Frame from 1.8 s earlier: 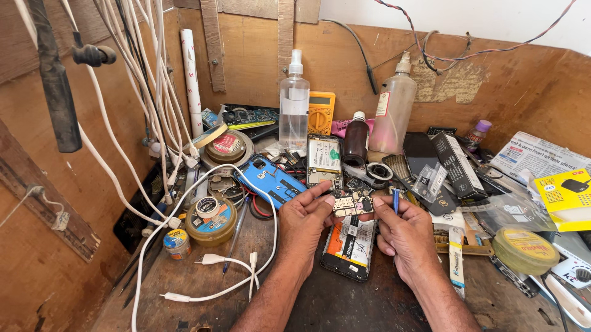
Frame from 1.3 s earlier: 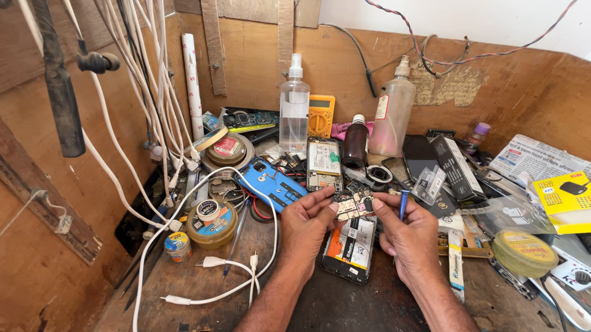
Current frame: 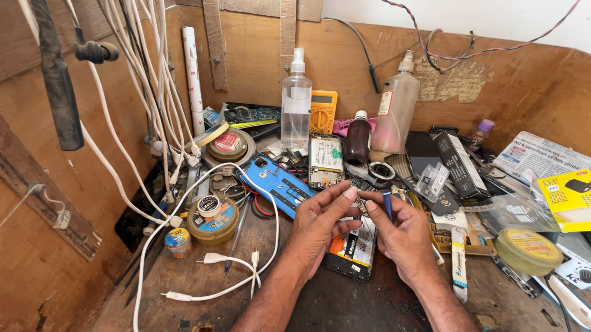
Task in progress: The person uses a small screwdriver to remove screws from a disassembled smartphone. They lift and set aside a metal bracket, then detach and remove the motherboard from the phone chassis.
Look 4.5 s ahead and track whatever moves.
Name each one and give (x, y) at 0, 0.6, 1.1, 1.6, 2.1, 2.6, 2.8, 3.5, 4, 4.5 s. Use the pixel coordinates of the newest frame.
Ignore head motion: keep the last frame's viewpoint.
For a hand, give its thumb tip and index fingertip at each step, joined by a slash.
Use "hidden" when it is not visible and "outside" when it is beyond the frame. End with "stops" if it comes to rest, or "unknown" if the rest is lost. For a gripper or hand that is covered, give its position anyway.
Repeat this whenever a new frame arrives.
small blue screwdriver: (388, 207) (402, 224) (416, 214) (416, 210) stops
left hand: (350, 194)/(353, 186) (350, 194)/(345, 184) (342, 200)/(337, 182) (341, 206)/(340, 191) (340, 202)/(338, 192) (338, 201)/(338, 192) (337, 198)/(336, 188) stops
right hand: (370, 207)/(362, 198) (359, 220)/(370, 198) (380, 199)/(377, 196) (381, 198)/(374, 201) (385, 197)/(376, 207) (388, 198)/(381, 205) (386, 199)/(382, 208) (382, 199)/(381, 208) (382, 200)/(381, 209) (377, 201)/(375, 203)

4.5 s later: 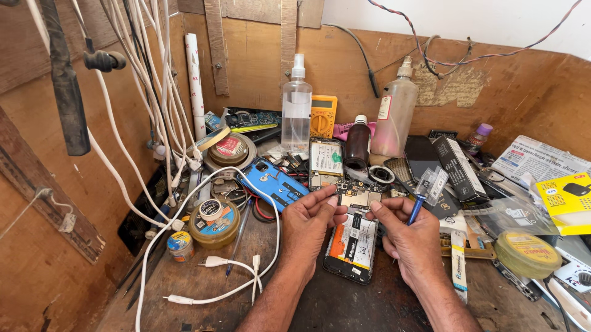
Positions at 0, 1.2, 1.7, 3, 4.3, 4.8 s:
small phone motherboard: (358, 197) (345, 206) (354, 210) (349, 213) (346, 200) (350, 222)
small blue screwdriver: (415, 211) (398, 221) (401, 216) (399, 216) (410, 208) (414, 209)
left hand: (334, 200)/(336, 188) (340, 210)/(334, 187) (343, 209)/(339, 186) (345, 211)/(336, 184) (331, 204)/(329, 187) (335, 213)/(335, 198)
right hand: (377, 205)/(376, 206) (367, 210)/(373, 205) (376, 208)/(380, 210) (373, 208)/(376, 210) (388, 195)/(376, 205) (392, 194)/(382, 204)

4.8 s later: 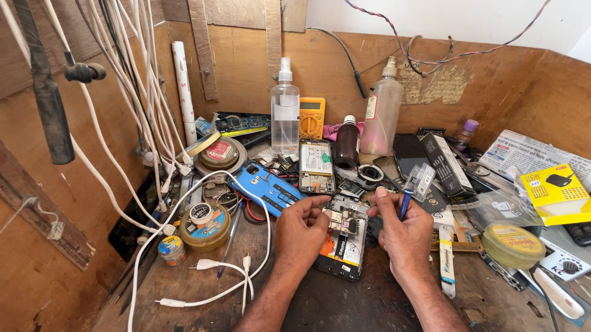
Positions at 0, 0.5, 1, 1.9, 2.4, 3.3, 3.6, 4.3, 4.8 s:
small phone motherboard: (343, 221) (333, 214) (340, 213) (339, 203) (341, 207) (343, 207) (344, 205) (334, 215) (321, 239)
small blue screwdriver: (404, 207) (400, 206) (394, 206) (378, 218) (385, 214) (384, 215) (388, 213) (376, 223) (384, 216)
left hand: (328, 213)/(328, 199) (323, 211)/(320, 200) (323, 206)/(319, 200) (320, 195)/(327, 191) (318, 205)/(333, 196) (321, 208)/(333, 197) (329, 215)/(336, 197) (320, 204)/(331, 206) (314, 233)/(312, 218)
right hand: (382, 192)/(373, 202) (377, 193)/(371, 203) (368, 197)/(366, 206) (353, 210)/(356, 201) (355, 212)/(356, 204) (356, 215)/(357, 207) (357, 213)/(359, 206) (351, 220)/(351, 210) (361, 221)/(373, 226)

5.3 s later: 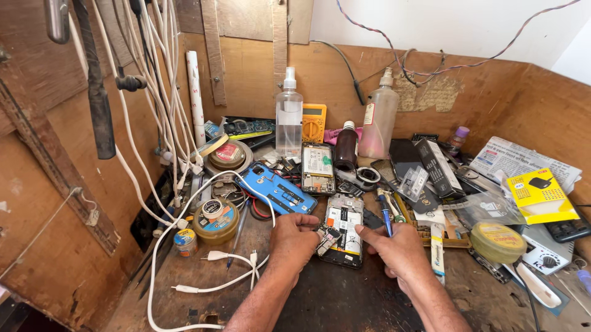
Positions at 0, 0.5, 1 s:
open phone chassis with orange and white battery: (344, 231) (350, 224) (357, 219)
right hand: (359, 230)/(368, 243) (362, 227)/(368, 237) (370, 220)/(380, 232)

